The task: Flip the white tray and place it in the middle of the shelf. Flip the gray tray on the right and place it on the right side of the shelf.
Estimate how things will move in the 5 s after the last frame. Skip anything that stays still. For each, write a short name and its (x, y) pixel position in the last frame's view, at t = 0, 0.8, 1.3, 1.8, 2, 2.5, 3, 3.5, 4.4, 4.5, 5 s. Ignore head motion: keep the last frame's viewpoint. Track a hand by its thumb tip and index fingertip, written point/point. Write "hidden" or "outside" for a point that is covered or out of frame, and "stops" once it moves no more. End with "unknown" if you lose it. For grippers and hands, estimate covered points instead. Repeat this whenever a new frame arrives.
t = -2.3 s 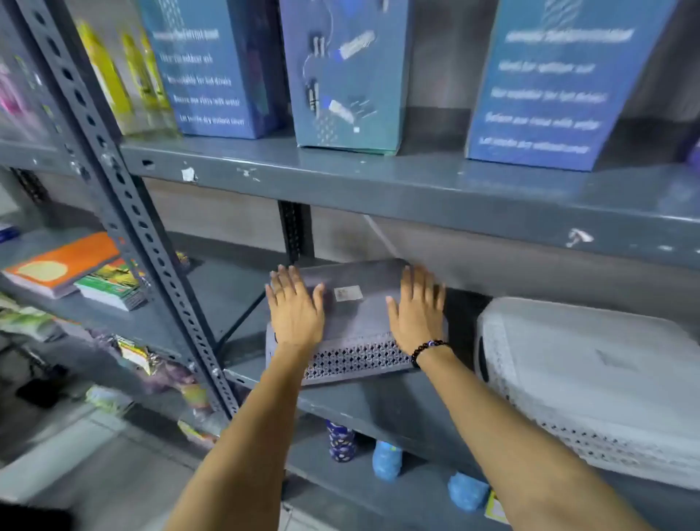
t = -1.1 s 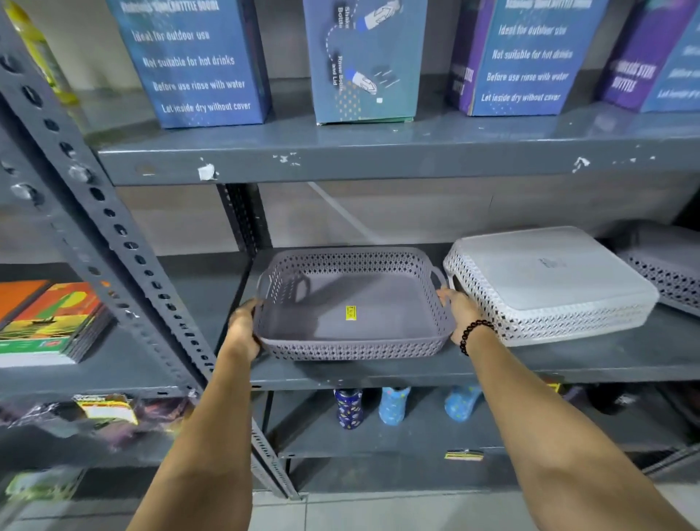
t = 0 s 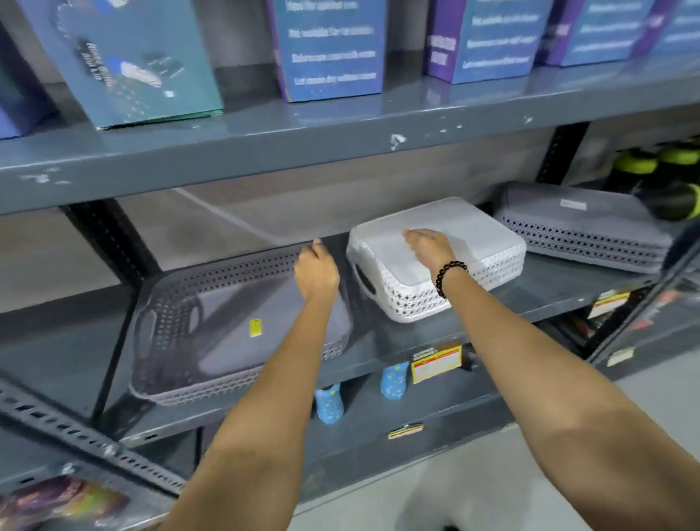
white perforated plastic tray: (437, 257) (440, 256) (441, 245) (436, 266) (432, 269) (427, 270) (408, 275) stops
gray perforated plastic tray: (582, 226) (582, 226) (582, 226) (582, 226) (582, 226) (582, 226) (578, 220) (554, 233) (569, 217) (570, 222) (563, 238)
left hand: (316, 240)/(318, 252) (371, 235)/(357, 259) (345, 234)/(357, 247) (357, 304)/(371, 302) (352, 305)/(361, 301) (385, 264)/(373, 257) (532, 194)/(508, 198) (530, 182)/(498, 199) (508, 209)/(506, 219) (512, 215)/(499, 228) (516, 245)/(498, 242)
right hand: (408, 230)/(407, 234) (487, 211)/(494, 221) (518, 206)/(508, 218) (504, 245)/(516, 246) (503, 249)/(514, 249) (522, 239)/(527, 247) (642, 205)/(634, 213) (633, 199)/(653, 207) (680, 183)/(656, 196) (682, 189)/(657, 201) (653, 227)/(648, 233)

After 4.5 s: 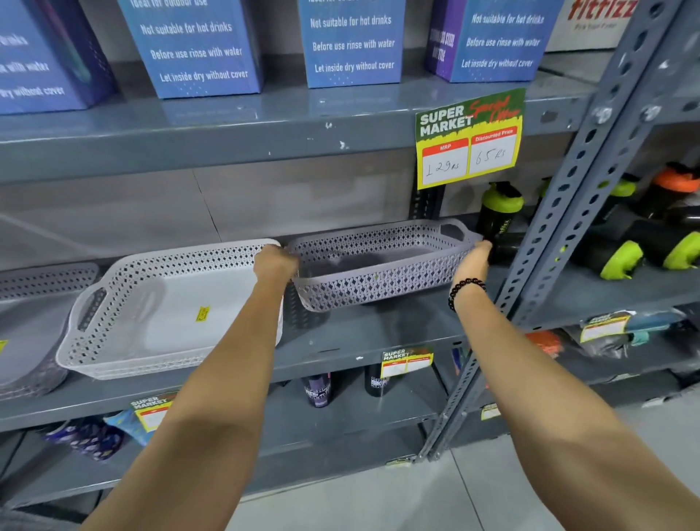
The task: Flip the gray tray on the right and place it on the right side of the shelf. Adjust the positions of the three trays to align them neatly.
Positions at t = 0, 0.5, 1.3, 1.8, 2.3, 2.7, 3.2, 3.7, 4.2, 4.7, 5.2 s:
white perforated plastic tray: (177, 309) (177, 309) (177, 309) (199, 305) (200, 304) (200, 304) (199, 305) (198, 309) stops
gray perforated plastic tray: (383, 264) (375, 281) (384, 281) stops
left hand: (293, 253)/(287, 265) (293, 288)/(283, 281) (192, 280)/(174, 278) (80, 294)/(63, 288) (79, 302)/(85, 282) (76, 305)/(84, 278) (75, 311)/(85, 280) (70, 317)/(81, 284) stops
right hand: (478, 243)/(471, 250) (459, 281)/(467, 286) (350, 270)/(363, 260) (271, 271)/(289, 272) (286, 283)/(286, 252) (285, 282)/(286, 252) (285, 284)/(286, 254) (284, 288)/(285, 258) stops

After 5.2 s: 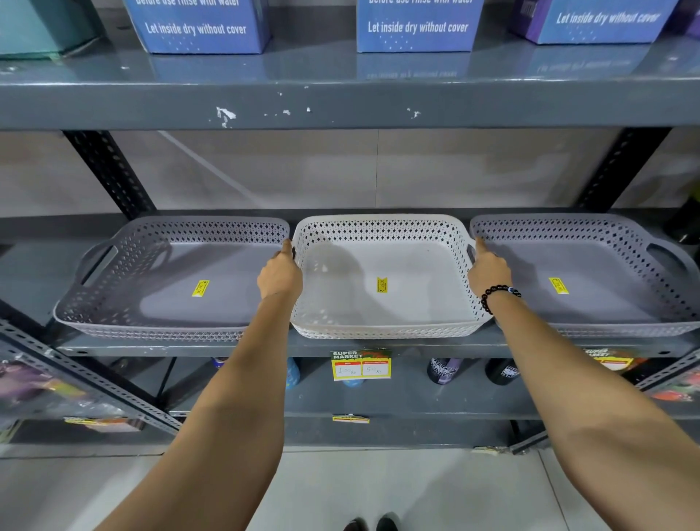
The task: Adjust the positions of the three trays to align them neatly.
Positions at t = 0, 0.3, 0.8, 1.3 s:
left hand: (281, 266)/(284, 236) (280, 266)/(283, 236) (281, 266)/(284, 236) (299, 256)/(283, 233)

